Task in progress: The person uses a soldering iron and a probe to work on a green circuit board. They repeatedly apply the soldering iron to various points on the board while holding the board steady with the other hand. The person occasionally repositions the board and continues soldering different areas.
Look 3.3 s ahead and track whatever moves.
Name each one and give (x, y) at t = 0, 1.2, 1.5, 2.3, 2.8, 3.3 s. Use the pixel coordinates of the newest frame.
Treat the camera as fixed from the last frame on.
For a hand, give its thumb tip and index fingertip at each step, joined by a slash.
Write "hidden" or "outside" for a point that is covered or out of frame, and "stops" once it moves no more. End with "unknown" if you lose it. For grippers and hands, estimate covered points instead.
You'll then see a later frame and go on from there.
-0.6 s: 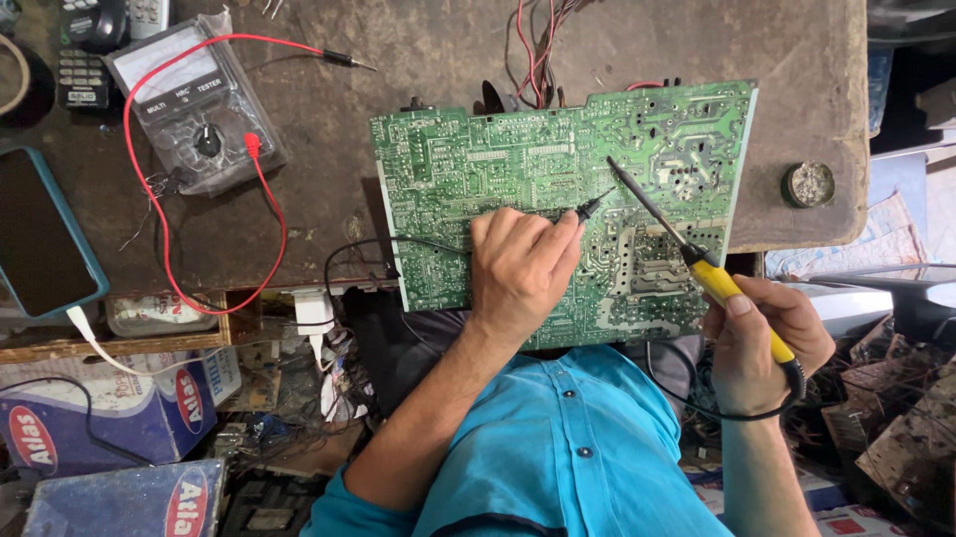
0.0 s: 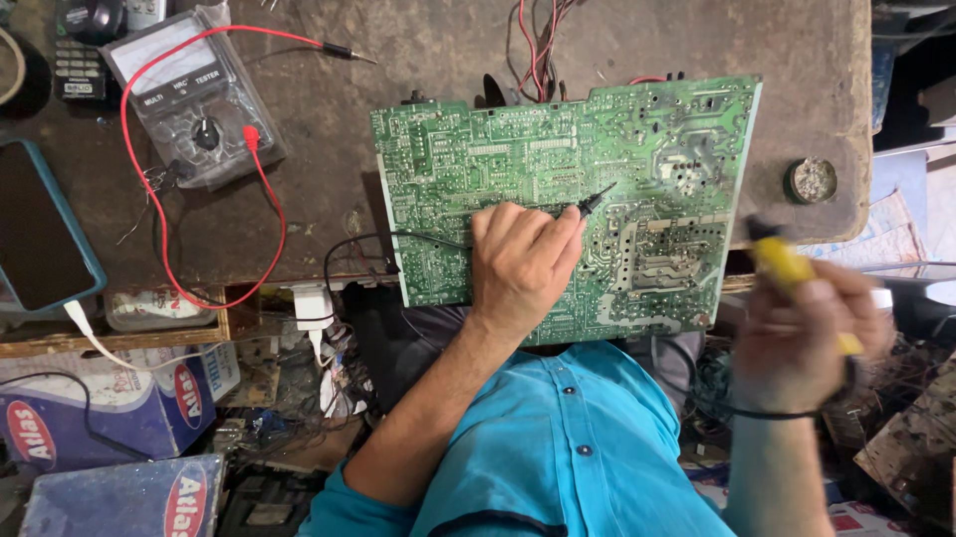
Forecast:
yellow-handled soldering iron: (777, 257) (719, 244) (759, 239) (717, 237) (695, 244) (717, 240)
right hand: (812, 283)/(806, 279) (747, 267)/(754, 259) (790, 266)/(793, 254) (760, 258)/(752, 252) (734, 272)/(728, 258) (760, 271)/(753, 263)

